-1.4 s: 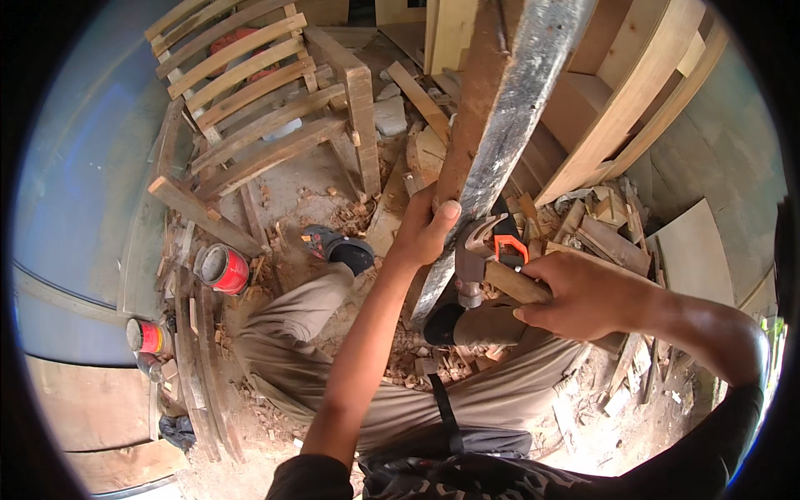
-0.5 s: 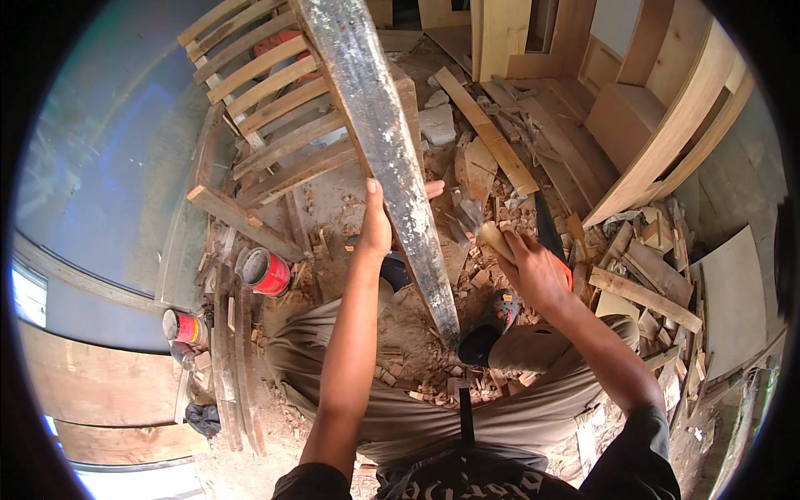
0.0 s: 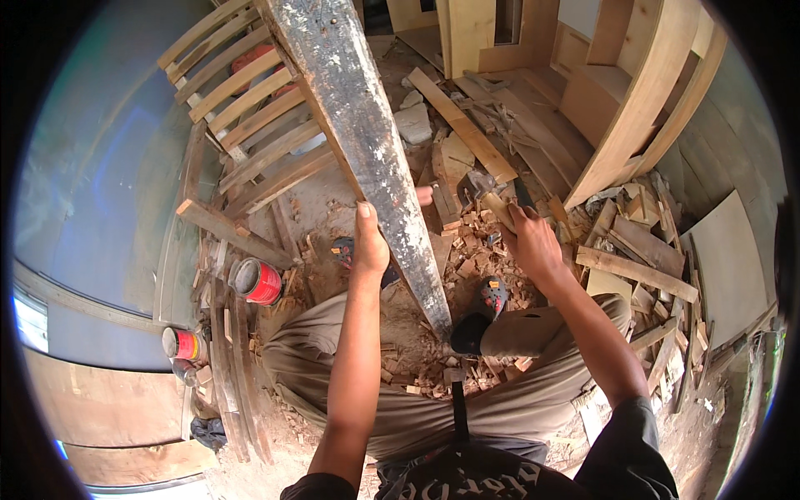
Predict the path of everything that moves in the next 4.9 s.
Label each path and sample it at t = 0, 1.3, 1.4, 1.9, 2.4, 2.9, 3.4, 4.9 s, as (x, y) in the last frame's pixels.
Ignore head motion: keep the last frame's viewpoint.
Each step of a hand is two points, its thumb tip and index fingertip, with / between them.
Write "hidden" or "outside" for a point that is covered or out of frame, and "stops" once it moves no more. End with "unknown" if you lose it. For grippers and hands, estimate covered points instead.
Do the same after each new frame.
long weathered wooden beam: (385, 187) (392, 178) (397, 179) (464, 181) (486, 229) (468, 199) (396, 246) (405, 236)
claw hammer with wooden handle: (492, 203) (566, 262) (575, 270) (575, 291) stops
hand saw with orange handle: (528, 206) (528, 206) (528, 206) (528, 206) (528, 206) (528, 206) (528, 206) (545, 256)
left hand: (358, 204)/(412, 180) (360, 160)/(408, 174) (383, 158)/(417, 191) (466, 175)/(477, 208) (468, 267)/(456, 236) (447, 189)/(438, 171) (424, 224)/(402, 235) (430, 202)/(425, 221)
right hand: (503, 230)/(511, 208) (561, 274)/(570, 274) (562, 282)/(573, 279) (543, 231)/(548, 217) (526, 205)/(522, 203) (559, 102)/(561, 103) (488, 203)/(491, 210) (552, 268)/(558, 265)

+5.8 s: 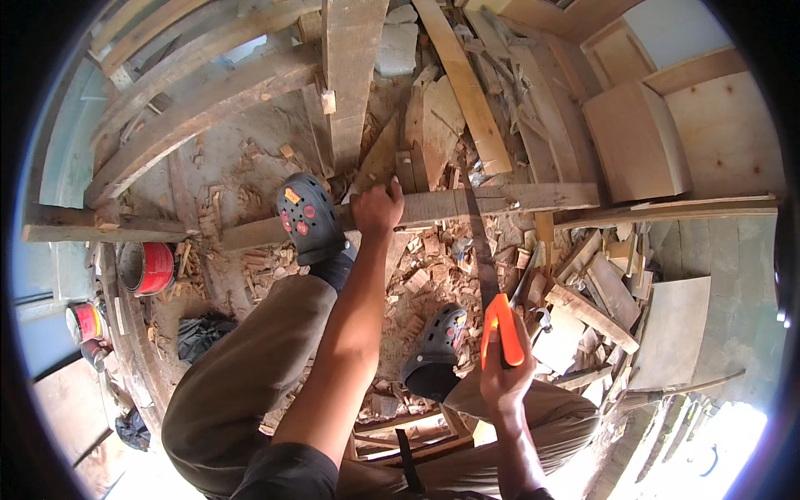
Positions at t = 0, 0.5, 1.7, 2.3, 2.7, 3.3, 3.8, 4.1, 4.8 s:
hand saw with orange handle: (490, 281) (480, 300) (478, 348) (458, 211) (460, 230) (471, 331) (480, 337) (466, 289) (458, 198)
right hand: (496, 331)/(510, 308) (483, 352)/(500, 329) (476, 357)/(475, 355) (459, 266)/(463, 277) (459, 289)/(462, 298) (477, 365)/(479, 373) (483, 380)/(486, 373) (473, 339)/(475, 338) (462, 265)/(464, 275)

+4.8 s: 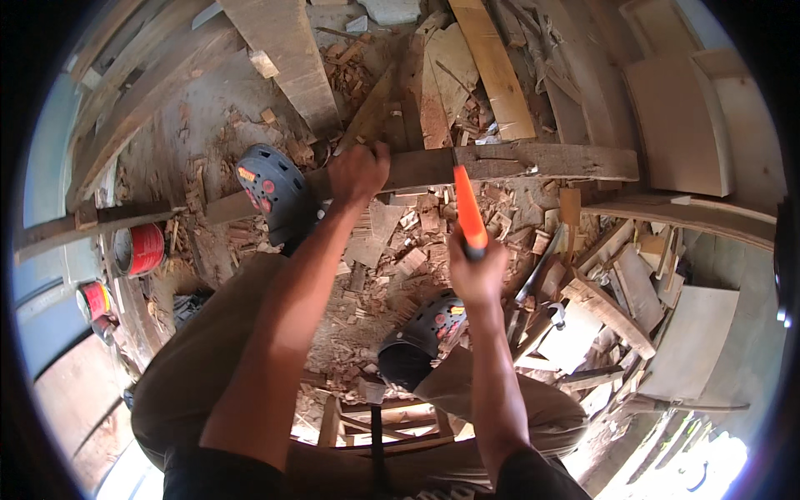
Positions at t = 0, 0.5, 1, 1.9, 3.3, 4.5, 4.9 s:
hand saw with orange handle: (459, 169) (452, 171) (458, 238) (471, 327) (454, 167) (454, 192) (451, 177)
left hand: (376, 139)/(363, 159) (373, 144)/(358, 164) (369, 145)/(357, 166) (377, 142)/(360, 159) (375, 143)/(364, 162) (407, 201)/(362, 161) (407, 198)/(372, 154)
right hand: (453, 255)/(456, 267) (451, 267)/(455, 276) (450, 310)/(457, 311) (471, 364)/(471, 356) (451, 268)/(455, 284) (441, 253)/(443, 254) (441, 241)/(445, 244)

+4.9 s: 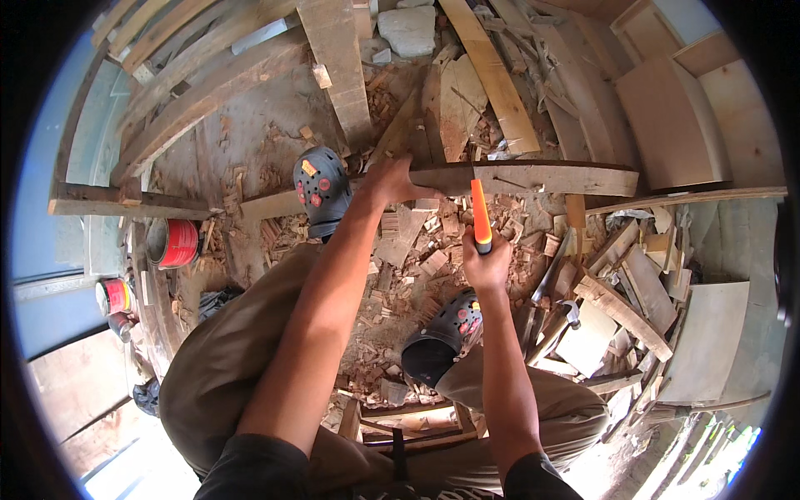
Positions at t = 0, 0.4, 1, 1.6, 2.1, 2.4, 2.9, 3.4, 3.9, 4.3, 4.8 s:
long weathered wooden beam: (358, 190) (354, 183) (360, 184) (361, 185) (367, 178) (360, 184) (370, 178) (365, 181) (363, 188) (370, 188) (361, 190)
hand saw with orange handle: (475, 181) (474, 166) (489, 249) (495, 224) (481, 146) (495, 223) (489, 155) (474, 139) (479, 157) (475, 159) (489, 261)
left hand: (438, 203)/(407, 167) (441, 189)/(399, 161) (440, 188)/(402, 162) (445, 192)/(408, 168) (444, 188)/(410, 164) (441, 186)/(407, 161) (446, 183)/(408, 162) (444, 187)/(410, 159) (441, 194)/(409, 167) (448, 150)/(434, 164) (444, 153)/(436, 173)
right hand: (468, 236)/(470, 240) (469, 226)/(473, 224) (482, 311)/(480, 314) (498, 284)/(504, 287) (478, 222)/(482, 234) (490, 275)/(489, 284) (488, 227)/(490, 246) (473, 188)/(479, 204) (472, 209)/(476, 216) (465, 206)/(472, 212) (485, 309)/(485, 317)

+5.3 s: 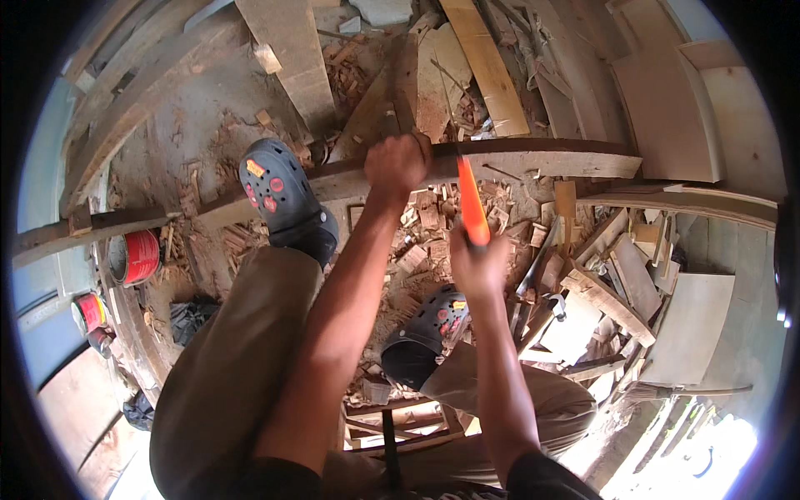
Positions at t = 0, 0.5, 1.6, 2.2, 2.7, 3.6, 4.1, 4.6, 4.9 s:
long weathered wooden beam: (335, 185) (326, 180) (334, 182) (327, 181) (323, 179) (328, 178) (333, 176) (329, 174) (356, 165)
hand saw with orange handle: (462, 160) (464, 171) (460, 166) (468, 263) (473, 315) (490, 274) (485, 203) (517, 309) (506, 216)
left hand: (419, 126)/(409, 150) (407, 130)/(395, 149) (428, 132)/(414, 153) (417, 124)/(406, 143) (413, 123)/(398, 142) (412, 131)/(396, 148) (414, 126)/(396, 144) (409, 117)/(385, 137) (434, 150)/(403, 134)
right hand: (470, 298)/(466, 308) (450, 259)/(453, 279) (479, 311)/(481, 314) (467, 325)/(467, 329) (469, 366)/(471, 359) (471, 341)/(472, 337) (462, 285)/(466, 282) (481, 372)/(486, 374) (463, 276)/(477, 262)

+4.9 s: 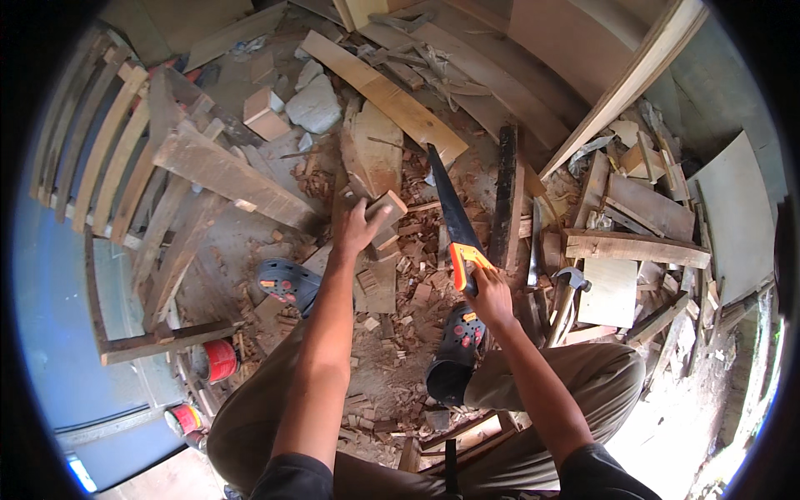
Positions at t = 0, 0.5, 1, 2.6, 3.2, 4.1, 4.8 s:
long weathered wooden beam: (344, 244) (301, 220) (217, 369) (185, 484) (172, 316) (157, 249) (145, 239)
hand saw with orange handle: (458, 227) (444, 263) (444, 263) (444, 263) (444, 263) (444, 263) hidden
left hand: (388, 208)/(370, 207) (320, 202)/(298, 185) (179, 369)/(166, 340) outside (147, 415)/(139, 382) (137, 370)/(132, 346) (143, 326)/(143, 304)
right hand: (466, 292)/(472, 276) (473, 339)/(479, 318) (365, 392)/(373, 348) (262, 473)/(202, 386) (192, 291)/(195, 217) (138, 224)/(170, 173) (109, 230)/(135, 190)

